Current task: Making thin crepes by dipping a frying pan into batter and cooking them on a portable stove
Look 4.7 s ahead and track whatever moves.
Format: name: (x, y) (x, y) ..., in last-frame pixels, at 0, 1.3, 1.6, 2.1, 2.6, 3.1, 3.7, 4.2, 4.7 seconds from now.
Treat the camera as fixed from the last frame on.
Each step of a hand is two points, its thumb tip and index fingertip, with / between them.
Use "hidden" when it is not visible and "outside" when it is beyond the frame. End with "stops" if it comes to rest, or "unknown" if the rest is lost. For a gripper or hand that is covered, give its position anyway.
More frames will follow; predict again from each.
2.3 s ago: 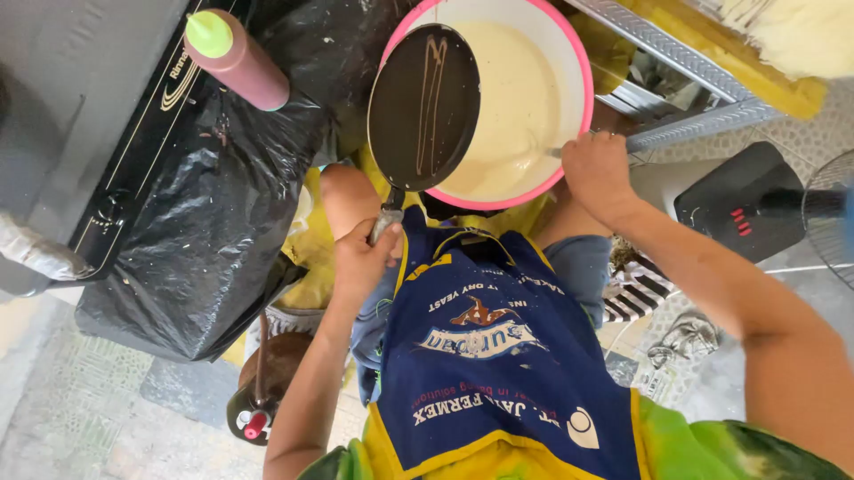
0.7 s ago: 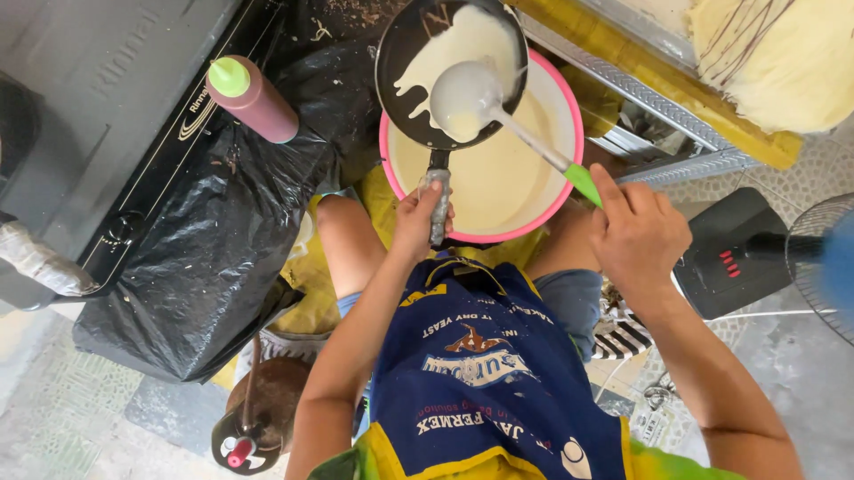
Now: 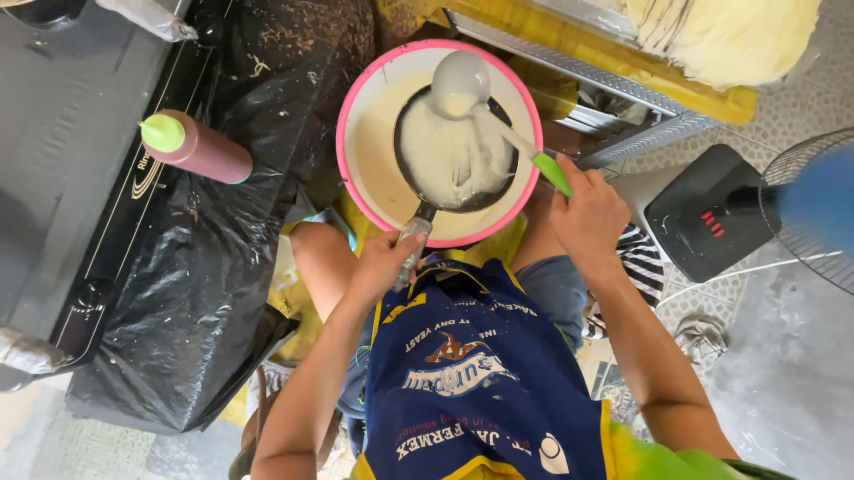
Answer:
black frying pan with wrapped handle: (455, 149) (434, 152) (434, 140) (374, 111) outside outside outside stops
black frying pan with wrapped handle: (27, 3) hidden hidden outside outside outside outside outside (218, 13)
metal ladle with green handle: (507, 133) (497, 204) (494, 215) stops
left hand: (420, 237)/(415, 248) (368, 237)/(356, 216) (376, 221)/(361, 206) (381, 215)/(389, 222) outside outside (256, 159)/(304, 149) (344, 179)/(362, 173) (419, 184)/(388, 152)
right hand: (559, 194)/(558, 159) (522, 218)/(516, 210) (517, 226)/(514, 221) outside outside (623, 86)/(585, 71) (714, 40)/outside outside (399, 146)/(365, 164)

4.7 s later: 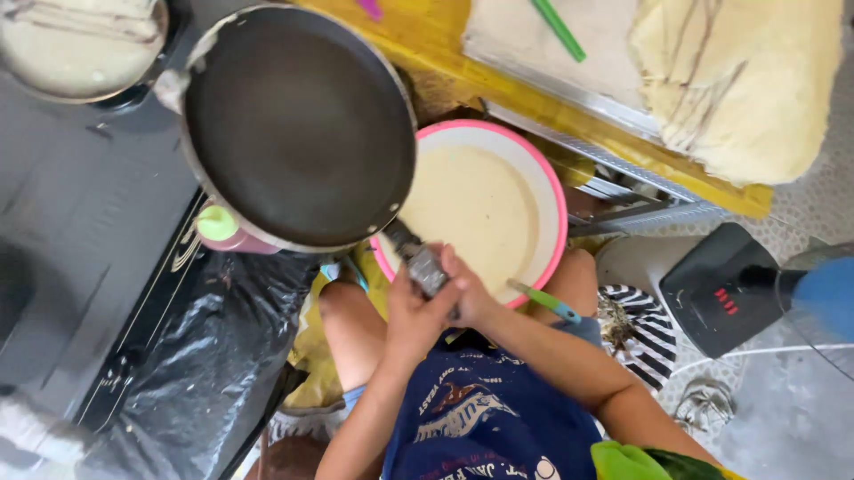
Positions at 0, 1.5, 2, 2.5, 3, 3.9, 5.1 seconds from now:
black frying pan with wrapped handle: (299, 129) (497, 274) (171, 293) (342, 239) (432, 230) (412, 202) (497, 226)
metal ladle with green handle: (531, 293) hidden hidden hidden (581, 246) (515, 227) (571, 235)
chocolate squeeze bottle with green cap: (232, 232) (606, 332) (322, 195) (255, 201) stops
left hand: (468, 284)/(438, 247) (460, 374)/(458, 393) (296, 434)/(298, 431) (362, 379)/(348, 388) (397, 329)/(380, 338) (392, 282)/(400, 302) (454, 318)/(451, 333)
right hand: (449, 242)/(414, 255) (575, 348)/(582, 287) (315, 228)/(315, 162) (509, 275)/(509, 254) (630, 247)/(634, 241) (595, 245)/(581, 218) (616, 282)/(623, 252)

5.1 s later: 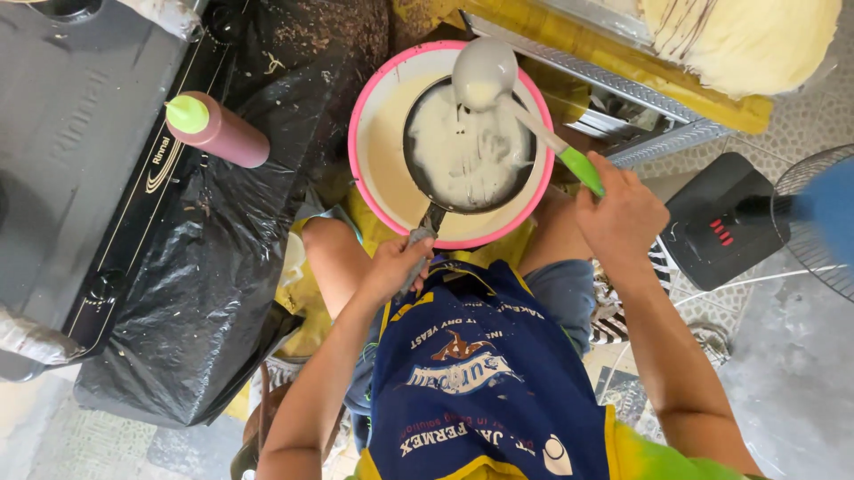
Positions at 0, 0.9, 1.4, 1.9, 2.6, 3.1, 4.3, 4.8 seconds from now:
black frying pan with wrapped handle: (468, 144) (433, 143) (456, 151) (462, 126) (353, 62) outside hidden hidden
black frying pan with wrapped handle: outside outside outside outside outside outside outside (177, 88)
metal ladle with green handle: (534, 127) (552, 121) (515, 207) (495, 225) (501, 231) (506, 236) stops
thin crepe with chocolate stripes: outside outside outside outside outside outside (702, 8) outside
left hand: (429, 241)/(426, 257) (406, 242)/(390, 259) (379, 229)/(371, 224) (392, 223)/(376, 231) (212, 248)/(231, 249) outside (221, 260)/(195, 267) (408, 235)/(368, 192)
right hand: (586, 189)/(591, 155) (590, 178)/(601, 153) (545, 219)/(541, 215) (509, 246)/(507, 217) outside (149, 158)/(83, 156) (779, 51)/outside (407, 176)/(373, 205)

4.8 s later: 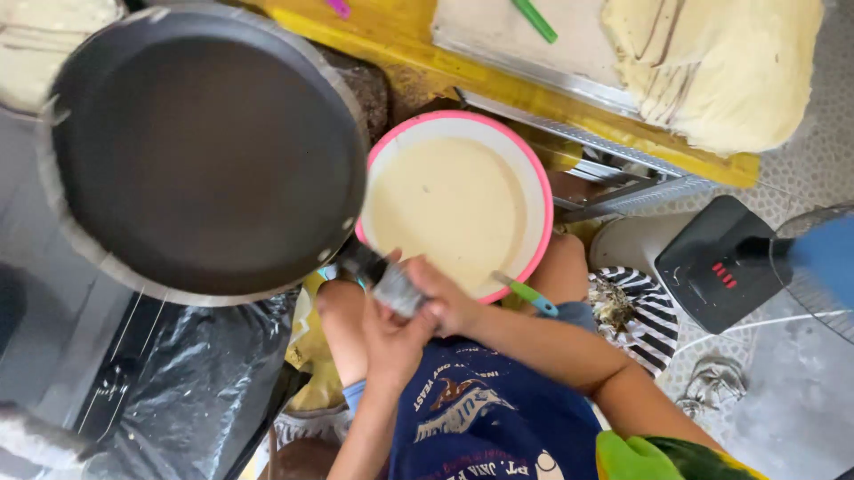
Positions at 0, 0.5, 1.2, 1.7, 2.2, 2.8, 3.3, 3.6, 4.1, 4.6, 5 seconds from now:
black frying pan with wrapped handle: (207, 153) (166, 338) (499, 232) (431, 206) (176, 301) (436, 213) (430, 180) (426, 168) (402, 157) (469, 180) (477, 195)
metal ladle with green handle: (515, 287) (515, 287) (515, 287) (515, 287) (526, 268) (540, 244) (547, 237) (499, 219) (477, 192) (507, 213) (542, 204)
chocolate squeeze bottle with green cap: (248, 200) (262, 194) (556, 275) (514, 224) (246, 195) (242, 226) stops
left hand: (428, 310)/(390, 265) (289, 454)/(284, 451) (462, 345)/(457, 348) (406, 354)/(407, 364) (306, 435)/(301, 434) (418, 322)/(402, 342) (408, 281)/(384, 298) (398, 260)/(394, 279) (407, 275)/(419, 286) (438, 248)/(441, 273) (446, 294)/(439, 306)
right hand: (427, 250)/(394, 276) (257, 229)/(266, 161) (540, 292)/(531, 236) (486, 251)/(502, 183) (249, 246)/(243, 186) (570, 242)/(571, 242) (629, 251)/(617, 231) (584, 246)/(566, 217) (567, 222)/(547, 195) (568, 250)/(564, 221) (591, 252)/(593, 223)

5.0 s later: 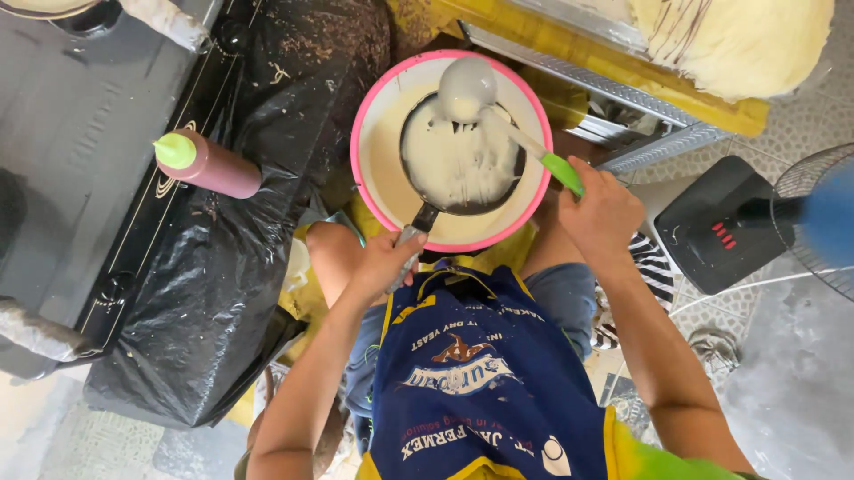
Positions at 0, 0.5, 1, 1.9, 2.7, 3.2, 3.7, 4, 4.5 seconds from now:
black frying pan with wrapped handle: (463, 152) (486, 146) (501, 149) (451, 146) (460, 160) (459, 134) (420, 119) (371, 99) (52, 101)
metal ladle with green handle: (518, 136) (543, 120) (510, 145) (523, 160) (525, 201) (533, 209) (492, 214) (499, 203) (478, 206)
left hand: (423, 237)/(417, 251) (440, 245)/(437, 258) (444, 251)/(444, 264) (425, 241)/(417, 265) (394, 244)/(375, 232) (394, 241)/(368, 230) (399, 233)/(385, 232) (343, 228)/(354, 240) (102, 204)/(138, 209)
right hand: (569, 193)/(571, 162) (599, 192)/(602, 157) (575, 201)/(574, 171) (562, 222)/(573, 197) (558, 236)/(566, 227) (576, 248)/(573, 265) (554, 238)/(560, 233) (548, 236)/(558, 222) (532, 234)/(540, 218)

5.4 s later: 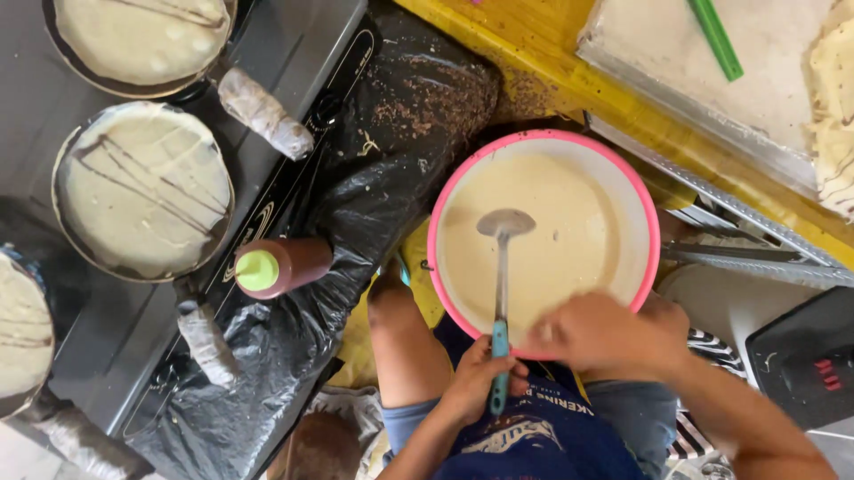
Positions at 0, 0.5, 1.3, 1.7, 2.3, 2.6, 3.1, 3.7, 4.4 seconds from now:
metal ladle with green handle: (502, 293) (497, 296) (505, 293) (491, 294) (489, 292) (486, 286) (482, 286) (499, 301) (500, 307)
purple plastic spatula: hidden hidden (559, 287) (571, 294) (571, 310) (586, 284) (553, 299) (568, 306) (591, 272)
left hand: (507, 361)/(509, 347) (480, 350)/(482, 351) (482, 345)/(478, 343) (469, 347)/(470, 353) (470, 347)/(470, 357) (467, 345)/(468, 354) (463, 344)/(465, 351) (471, 354)/(466, 350) (472, 358)/(466, 355)

